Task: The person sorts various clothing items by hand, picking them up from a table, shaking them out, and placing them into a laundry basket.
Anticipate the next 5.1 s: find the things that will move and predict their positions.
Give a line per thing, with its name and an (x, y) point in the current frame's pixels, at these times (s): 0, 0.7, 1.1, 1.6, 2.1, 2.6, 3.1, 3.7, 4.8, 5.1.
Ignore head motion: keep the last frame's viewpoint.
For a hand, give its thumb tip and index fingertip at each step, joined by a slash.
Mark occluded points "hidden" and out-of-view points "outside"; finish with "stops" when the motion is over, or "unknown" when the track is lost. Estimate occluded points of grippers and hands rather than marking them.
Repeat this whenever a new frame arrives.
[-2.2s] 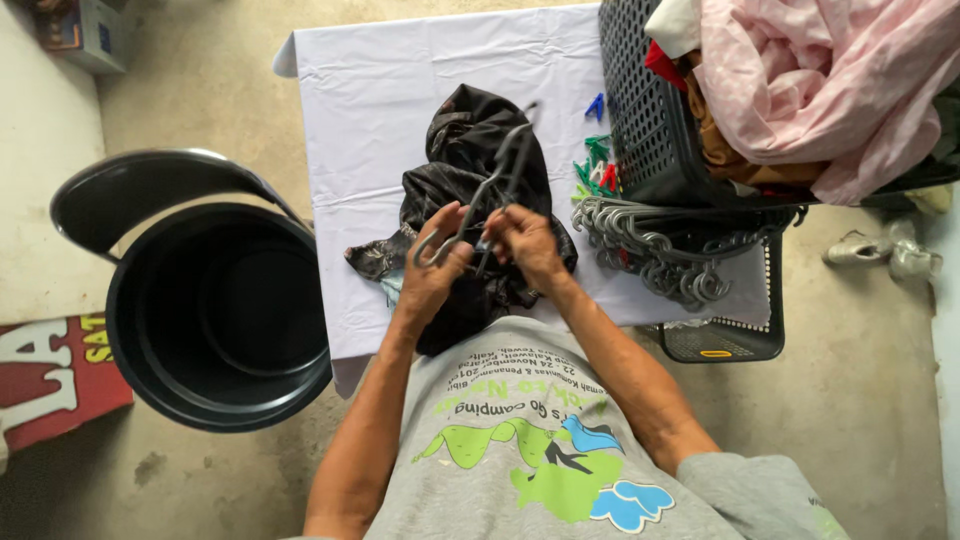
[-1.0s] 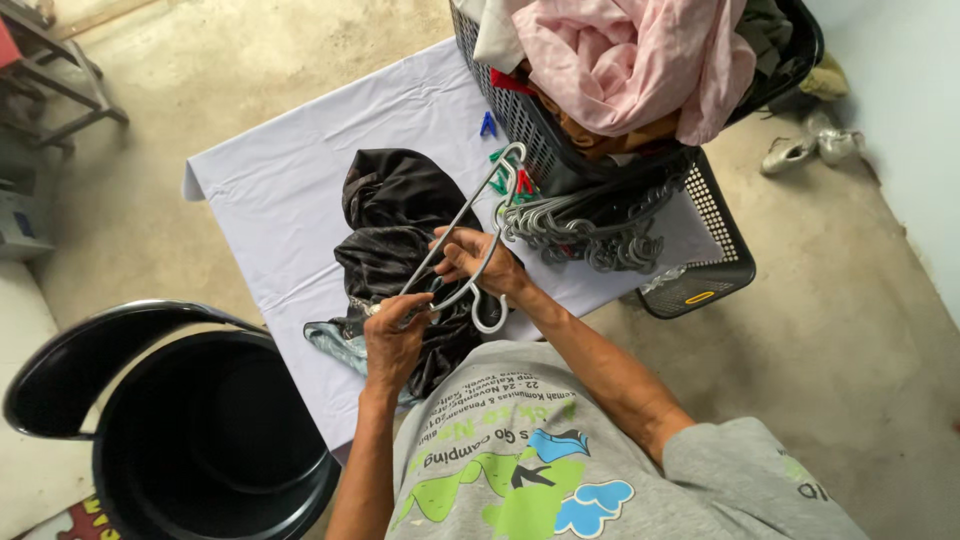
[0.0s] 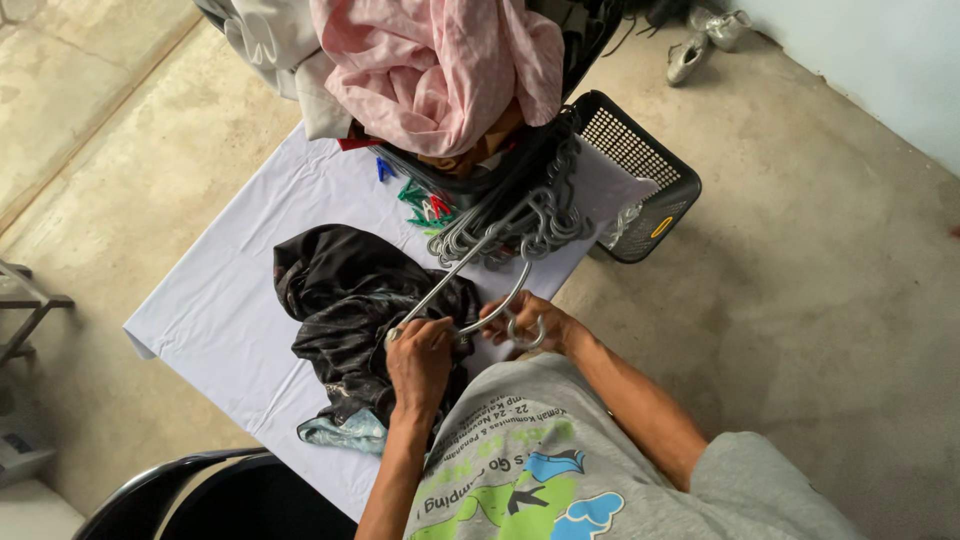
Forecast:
gray plastic hanger: (483, 278) (517, 228) (530, 207) (525, 205) hidden hidden hidden hidden hidden hidden
black faintly striped garment: (367, 337) (367, 337) (367, 337) (367, 337) (367, 337) (367, 337) (367, 337) (367, 337) (352, 347) (337, 349)
left hand: (449, 328)/(447, 320) (499, 279)/(495, 260) (485, 262)/(479, 228) (478, 267)/(467, 229) (475, 278)/(462, 238) (462, 291)/(434, 250) (459, 265)/(412, 220) (460, 243)/(434, 228) (355, 367)/(346, 367) (306, 361)/(298, 358)
right hand: (508, 318)/(485, 311) (583, 261)/(562, 261) (600, 210)/(583, 214) (587, 206)/(573, 215) (581, 204)/(590, 200) (559, 207)/(572, 224) (553, 206)/(567, 219) (547, 209)/(563, 217) (380, 322)/(366, 302) (367, 306)/(356, 300)

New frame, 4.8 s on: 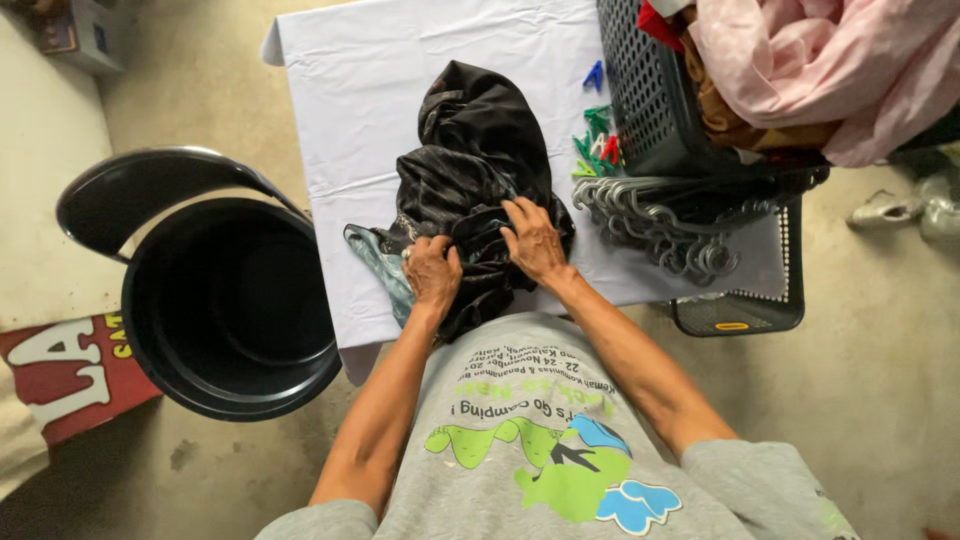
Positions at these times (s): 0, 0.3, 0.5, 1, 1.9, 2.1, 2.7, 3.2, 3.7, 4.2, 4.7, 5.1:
black faintly striped garment: (473, 233) (474, 224) (484, 213) (489, 197) (439, 186) (479, 141) (500, 112) (456, 104) (464, 122) (459, 181) (452, 143) (505, 79)
left hand: (453, 248)/(446, 242) (442, 215)/(438, 207) (426, 202)/(418, 185) (405, 228)/(392, 217) (276, 106)/(297, 119) (386, 132)/(380, 71) (428, 33)/(443, 24) (129, 39)/(81, 34) (257, 119)/(253, 107) (498, 239)/(433, 183) (443, 142)/(440, 112) (430, 116)/(421, 64)
right hand: (505, 230)/(508, 204) (505, 208)/(501, 196) (525, 163)/(521, 152) (599, 112)/(596, 96) (575, 157)/(569, 145) (601, 58)/(594, 35) (464, 266)/(453, 224) (544, 101)/(546, 85) (598, 43)/(596, 37) (479, 145)/(457, 143) (497, 141)/(485, 111) (480, 198)/(478, 149)

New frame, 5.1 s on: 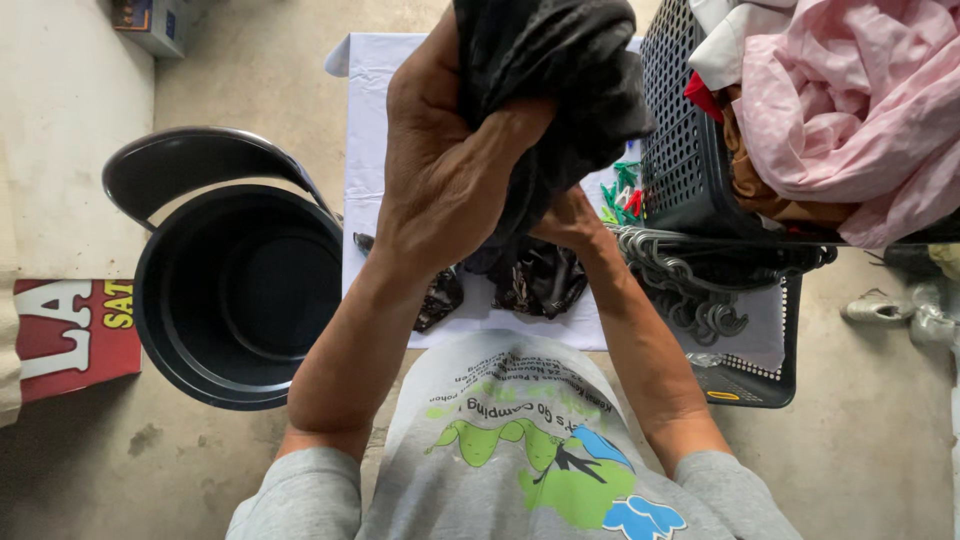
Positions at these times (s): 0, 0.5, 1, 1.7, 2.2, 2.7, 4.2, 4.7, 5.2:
black faintly striped garment: (558, 98) (508, 150) (526, 218) (481, 252) (494, 235) (627, 187) (842, 5) outside (813, 22)
left hand: (545, 88)/(549, 43) (483, 118)/(488, 88) (523, 289)/(523, 274) (449, 239)/(471, 235) (454, 224)/(485, 216) (601, 196)/(602, 165) (827, 83)/(836, 19) (839, 68)/(836, 17) (724, 129)/(736, 75)
right hand: (509, 205)/(515, 159) (536, 211)/(528, 207) (556, 212)/(532, 210) (496, 251)/(492, 225) (567, 237)/(556, 196) (651, 219)/(666, 182) (847, 45)/(878, 2) (872, 30)/outside (859, 46)/(872, 11)

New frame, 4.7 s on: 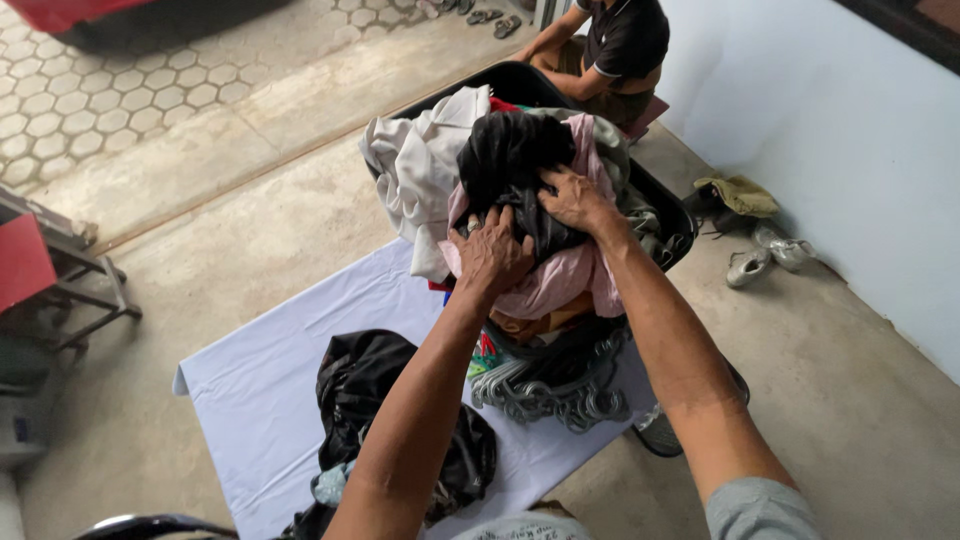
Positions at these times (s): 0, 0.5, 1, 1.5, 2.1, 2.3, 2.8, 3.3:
black faintly striped garment: (518, 177) (511, 190) (540, 178) (515, 188) (552, 193) stops
black floral garment with light blue lining: (375, 413) (375, 413) (403, 452) (384, 455) (383, 433) (388, 431) (389, 431) (381, 440)
left hand: (529, 239)/(505, 207) (472, 343)/(450, 308) (376, 532)/(355, 515) (377, 509)/(355, 489) (387, 494)/(364, 480) (380, 483)/(382, 482) (378, 502)/(374, 497) (370, 462)/(383, 467)
right hand: (539, 193)/(536, 165) (543, 199)/(535, 174) (570, 175)/(577, 141) (480, 217)/(503, 167) (394, 478)/(388, 446) (397, 483)/(389, 467) (421, 433)/(421, 397) (402, 448)/(397, 443)

